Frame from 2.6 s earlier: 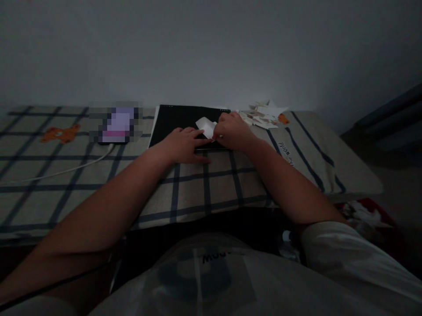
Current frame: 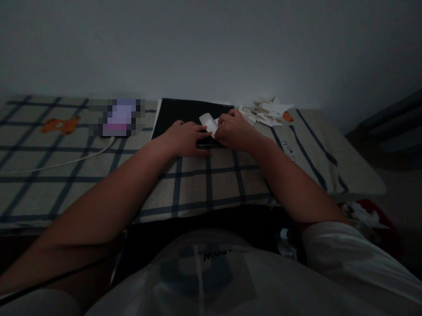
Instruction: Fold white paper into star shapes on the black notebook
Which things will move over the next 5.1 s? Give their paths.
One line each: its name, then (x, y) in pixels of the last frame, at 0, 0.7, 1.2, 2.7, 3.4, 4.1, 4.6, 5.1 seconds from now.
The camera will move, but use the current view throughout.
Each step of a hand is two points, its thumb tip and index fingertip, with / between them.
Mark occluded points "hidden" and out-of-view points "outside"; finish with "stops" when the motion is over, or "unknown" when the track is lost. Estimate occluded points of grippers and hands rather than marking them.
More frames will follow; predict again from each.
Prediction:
left hand: (210, 153)/(211, 135) (211, 152)/(212, 135) (212, 152)/(212, 135) (212, 151)/(211, 136) (206, 140)/(208, 137) (207, 136)/(207, 136) (205, 140)/(207, 137) (205, 144)/(208, 130)
right hand: (219, 136)/(218, 140) (216, 139)/(214, 138) (216, 139)/(216, 140) (215, 122)/(210, 122) (209, 133)/(207, 123) (213, 131)/(209, 128) (212, 134)/(208, 128) (209, 136)/(205, 121)

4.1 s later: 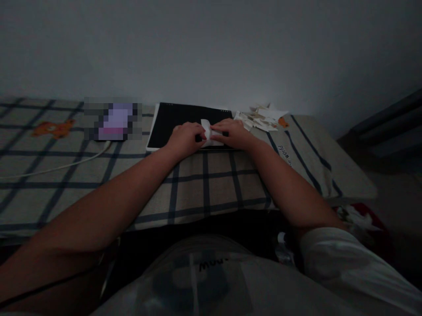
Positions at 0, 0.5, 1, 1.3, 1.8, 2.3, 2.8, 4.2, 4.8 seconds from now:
left hand: (204, 140)/(205, 140) (202, 144)/(204, 141) (203, 148)/(206, 134) (205, 148)/(207, 136) (205, 147)/(210, 138) (205, 148)/(209, 138) (202, 144)/(206, 138) (202, 141)/(205, 131) (203, 141)/(205, 128)
right hand: (210, 136)/(207, 132) (210, 138)/(206, 133) (207, 141)/(203, 125) (208, 140)/(205, 128) (209, 139)/(206, 131) (209, 142)/(202, 128) stops

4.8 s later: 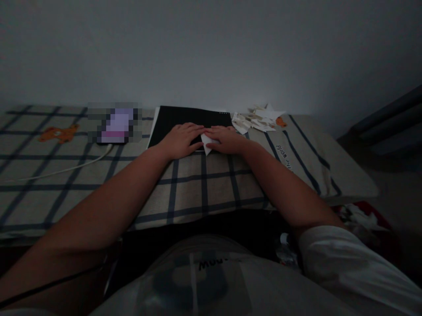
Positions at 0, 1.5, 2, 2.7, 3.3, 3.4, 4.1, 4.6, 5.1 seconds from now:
left hand: (202, 143)/(204, 130) (202, 138)/(209, 132) (202, 142)/(207, 135) (202, 142)/(206, 133) (201, 143)/(207, 134) (200, 142)/(207, 135) (200, 143)/(205, 139) stops

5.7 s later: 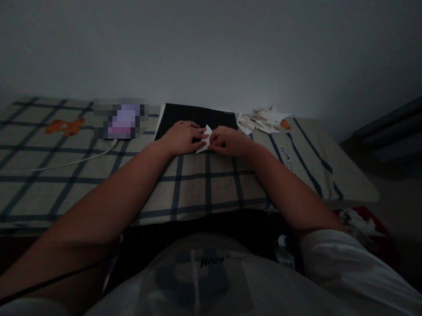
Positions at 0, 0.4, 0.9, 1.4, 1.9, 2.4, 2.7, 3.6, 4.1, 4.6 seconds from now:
folded white paper: (206, 140) (208, 140) (211, 125) (212, 138) (211, 137) (212, 136) (212, 137) (213, 137) (216, 136) (215, 142)
left hand: (204, 143)/(208, 138) (204, 142)/(210, 136) (192, 121)/(199, 105) (203, 137)/(206, 134) (204, 144)/(208, 144) (203, 145)/(208, 144) (203, 144)/(206, 144) (204, 142)/(206, 143) (207, 147)/(212, 146) (207, 146)/(207, 149)
right hand: (210, 148)/(209, 151) (213, 154)/(206, 143) (218, 127)/(216, 133) (221, 134)/(225, 139) (215, 145)/(211, 141) (215, 144)/(212, 141) (217, 144)/(210, 139) (223, 138)/(219, 140) stops

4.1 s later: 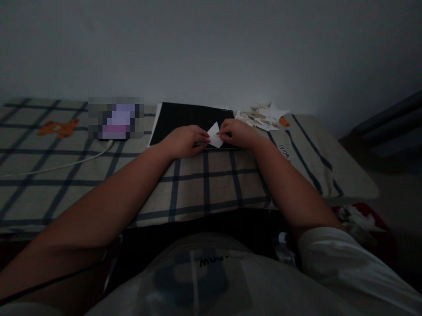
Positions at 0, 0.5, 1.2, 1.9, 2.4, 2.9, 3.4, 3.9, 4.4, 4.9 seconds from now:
folded white paper: (214, 135) (213, 141) (210, 146) (209, 147) (205, 141) (204, 141) (204, 139) (204, 135) (205, 134) (209, 135)
left hand: (205, 146)/(210, 145) (205, 145)/(205, 148) (205, 147)/(205, 147) (205, 145)/(208, 141) (205, 138)/(207, 137) (203, 138)/(206, 138) (203, 134)/(204, 134) (199, 130)/(200, 132) (200, 132)/(201, 136) (205, 135)/(209, 131)
right hand: (221, 137)/(216, 139) (218, 137)/(216, 140) (217, 140)/(212, 142) (215, 143)/(213, 143) (211, 138)/(210, 139) (210, 135)/(209, 137) (210, 136)/(208, 137) (212, 134)/(210, 136) (215, 130)/(210, 131) (214, 127)/(216, 130)

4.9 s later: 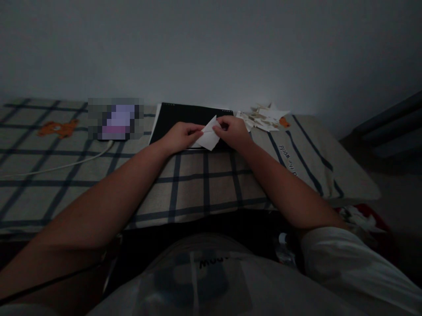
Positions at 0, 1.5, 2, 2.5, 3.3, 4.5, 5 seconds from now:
folded white paper: (209, 135) (204, 140) (203, 144) (203, 143) (204, 140) (215, 136) (213, 129)
left hand: (205, 135)/(209, 132) (206, 136)/(201, 141) (207, 136)/(199, 143) (209, 135)/(202, 143) (205, 138)/(210, 139) (203, 141)/(213, 139) (204, 142)/(209, 136)
right hand: (214, 128)/(216, 130) (210, 129)/(215, 130) (207, 131)/(210, 133) (207, 130)/(210, 132) (208, 127)/(211, 127) (221, 132)/(218, 131) (221, 129)/(222, 124)

